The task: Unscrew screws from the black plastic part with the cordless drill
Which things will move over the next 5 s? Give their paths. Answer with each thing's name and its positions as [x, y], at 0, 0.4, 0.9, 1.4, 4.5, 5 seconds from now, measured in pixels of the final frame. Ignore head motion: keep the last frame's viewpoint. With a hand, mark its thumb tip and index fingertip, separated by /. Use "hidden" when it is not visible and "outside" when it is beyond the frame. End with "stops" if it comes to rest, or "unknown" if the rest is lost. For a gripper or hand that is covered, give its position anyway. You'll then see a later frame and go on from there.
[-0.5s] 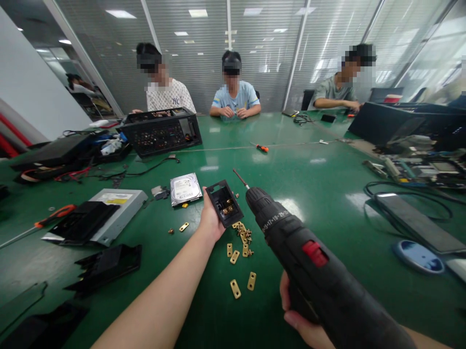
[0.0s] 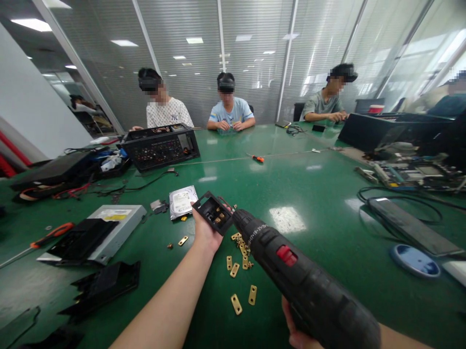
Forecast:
black plastic housing with brass terminals: [214, 212] [211, 212] [221, 206] [214, 206] [223, 217] hidden
black and red cordless drill: [295, 274] [294, 271] [292, 269] [287, 272] [264, 272] [273, 259]
left hand: [193, 203]/[217, 201] [188, 203]/[215, 196] [210, 201]/[222, 198] [201, 196]/[215, 194] [211, 196]/[220, 207] unknown
right hand: outside/[279, 316] outside/[279, 317] outside/[289, 325] outside/[299, 338] [239, 308]/[229, 289] unknown

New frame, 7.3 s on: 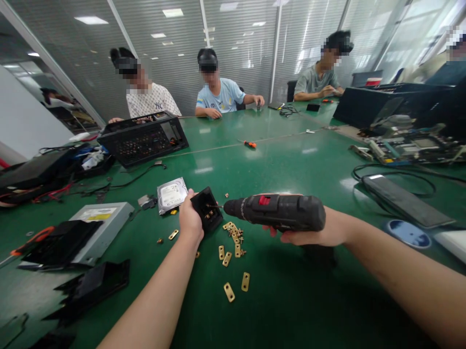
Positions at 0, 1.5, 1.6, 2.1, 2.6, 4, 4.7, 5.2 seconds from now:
left hand: [189, 188]/[202, 195] [197, 194]/[201, 196] [197, 194]/[200, 197] [195, 191]/[200, 196] stops
right hand: [283, 242]/[257, 214] [285, 246]/[257, 204] [285, 246]/[257, 203] [283, 243]/[256, 209] [284, 245]/[260, 219] [284, 243]/[266, 226] [283, 236]/[259, 213] [283, 240]/[273, 233]

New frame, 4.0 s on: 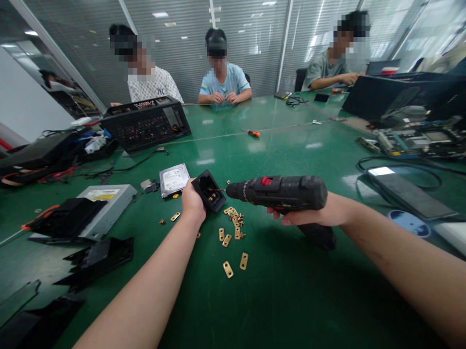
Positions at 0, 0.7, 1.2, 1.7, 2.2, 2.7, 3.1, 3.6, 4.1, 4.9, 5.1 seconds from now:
right hand: [283, 225]/[265, 210] [282, 219]/[259, 196] [282, 223]/[273, 216] [281, 224]/[274, 218] [283, 224]/[267, 213] [282, 224]/[267, 212] [281, 223]/[261, 208] [282, 225]/[272, 218] [280, 223]/[256, 199] [281, 224]/[258, 204] [280, 224]/[258, 206]

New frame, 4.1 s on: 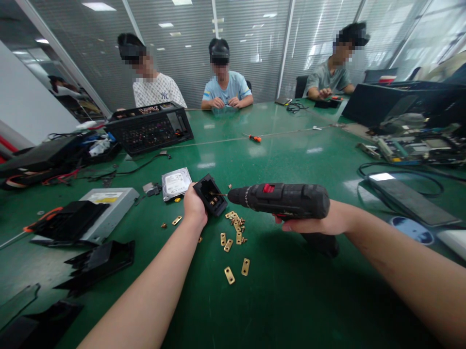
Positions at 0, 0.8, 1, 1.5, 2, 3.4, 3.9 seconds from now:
right hand: [283, 228]/[258, 204] [283, 229]/[260, 209] [282, 229]/[260, 211] [284, 230]/[272, 222] [283, 228]/[261, 214] [284, 230]/[259, 211] [284, 230]/[257, 208]

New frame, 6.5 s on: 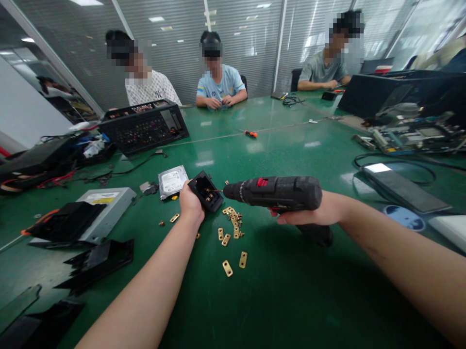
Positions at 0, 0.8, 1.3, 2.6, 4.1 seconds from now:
right hand: [279, 224]/[258, 210] [279, 223]/[253, 206] [279, 221]/[250, 197] [278, 224]/[255, 207] [274, 212]/[257, 191]

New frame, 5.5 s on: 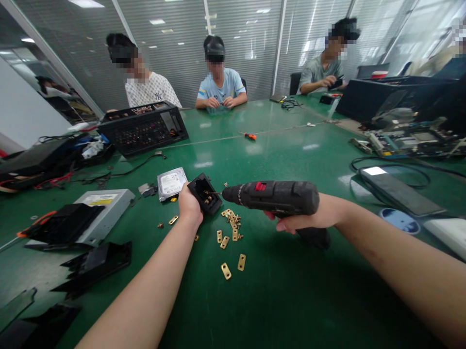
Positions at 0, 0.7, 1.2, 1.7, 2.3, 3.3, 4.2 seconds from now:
right hand: [278, 232]/[253, 205] [280, 230]/[273, 219] [278, 231]/[273, 221] [277, 231]/[267, 219] [277, 232]/[274, 221] [278, 232]/[266, 217] [277, 232]/[258, 211]

